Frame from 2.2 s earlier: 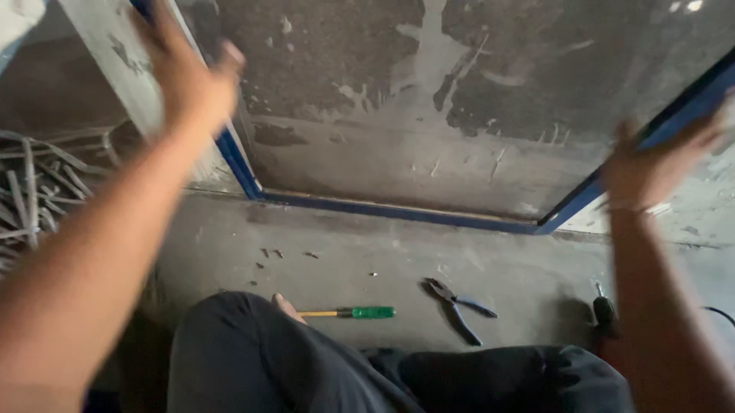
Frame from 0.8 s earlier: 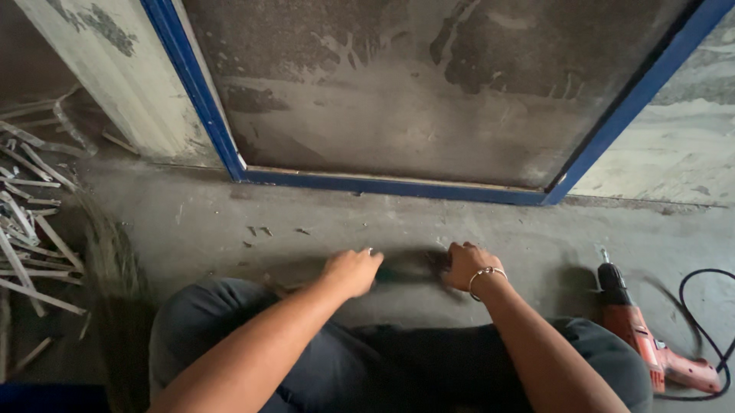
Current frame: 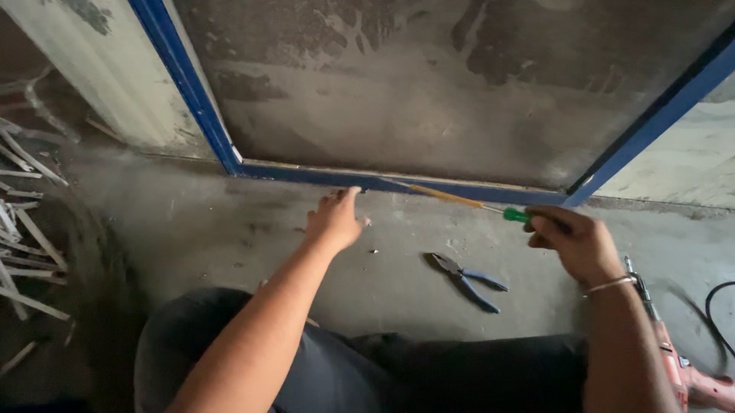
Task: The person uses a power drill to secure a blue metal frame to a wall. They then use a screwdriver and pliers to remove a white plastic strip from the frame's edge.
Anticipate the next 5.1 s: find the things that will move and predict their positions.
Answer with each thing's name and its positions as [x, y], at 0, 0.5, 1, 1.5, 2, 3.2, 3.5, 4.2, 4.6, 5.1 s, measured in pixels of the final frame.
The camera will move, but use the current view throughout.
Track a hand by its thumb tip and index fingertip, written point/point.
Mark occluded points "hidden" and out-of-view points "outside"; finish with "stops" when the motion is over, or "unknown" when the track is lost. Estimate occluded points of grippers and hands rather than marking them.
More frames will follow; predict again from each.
green-handled screwdriver with yellow shaft: [473, 204] [451, 216] [451, 234] [467, 200] [453, 189] [419, 177] [392, 161] [382, 160] [356, 153] [373, 155]
white plastic strip: [400, 177] [400, 177] [400, 175] [401, 177] [399, 177] [399, 178] [392, 173] [391, 171] [384, 167] [392, 169]
left hand: [366, 222]/[354, 187] [379, 216]/[365, 175] [376, 212]/[362, 176] [300, 178]/[268, 171] [252, 184]/[209, 154] [251, 191]/[205, 157] [243, 184]/[205, 155] [246, 181]/[205, 153] [249, 178]/[203, 151] [258, 171]/[201, 146]
right hand: [535, 221]/[529, 209] [489, 251]/[490, 237] [477, 267]/[473, 249] [503, 229]/[491, 209] [496, 217]/[489, 200] [455, 203]/[443, 184] [433, 191]/[417, 170] [426, 185]/[410, 172] [407, 186]/[401, 172] [417, 178]/[401, 165]

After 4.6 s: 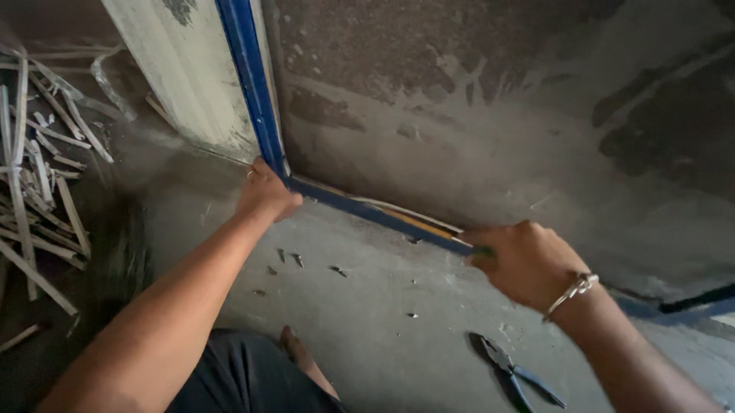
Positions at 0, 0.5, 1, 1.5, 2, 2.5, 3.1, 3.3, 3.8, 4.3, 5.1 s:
green-handled screwdriver with yellow shaft: [440, 233] [449, 227] [443, 221] [442, 221] [441, 212] [450, 227] [452, 229] [450, 227] [441, 226] [411, 194] [363, 192]
white plastic strip: [448, 225] [453, 224] [448, 218] [449, 218] [460, 225] [462, 227] [465, 228] [462, 227] [457, 224] [439, 218] [350, 186]
left hand: [293, 195]/[253, 157] [304, 189]/[252, 151] [303, 191]/[249, 155] [310, 189]/[261, 158] [321, 189]/[274, 158] [320, 190]/[266, 158] [321, 189]/[268, 159] [319, 189]/[269, 162] [319, 190]/[269, 160] [318, 189]/[274, 159] [320, 188]/[275, 163]
right hand: [475, 261]/[469, 239] [483, 246]/[467, 225] [477, 246]/[462, 226] [481, 246]/[469, 230] [472, 229]/[474, 217] [479, 249]/[474, 225] [479, 255]/[478, 235] [477, 250]/[471, 228] [469, 248]/[465, 225] [447, 207]/[457, 209] [376, 210]/[399, 202]

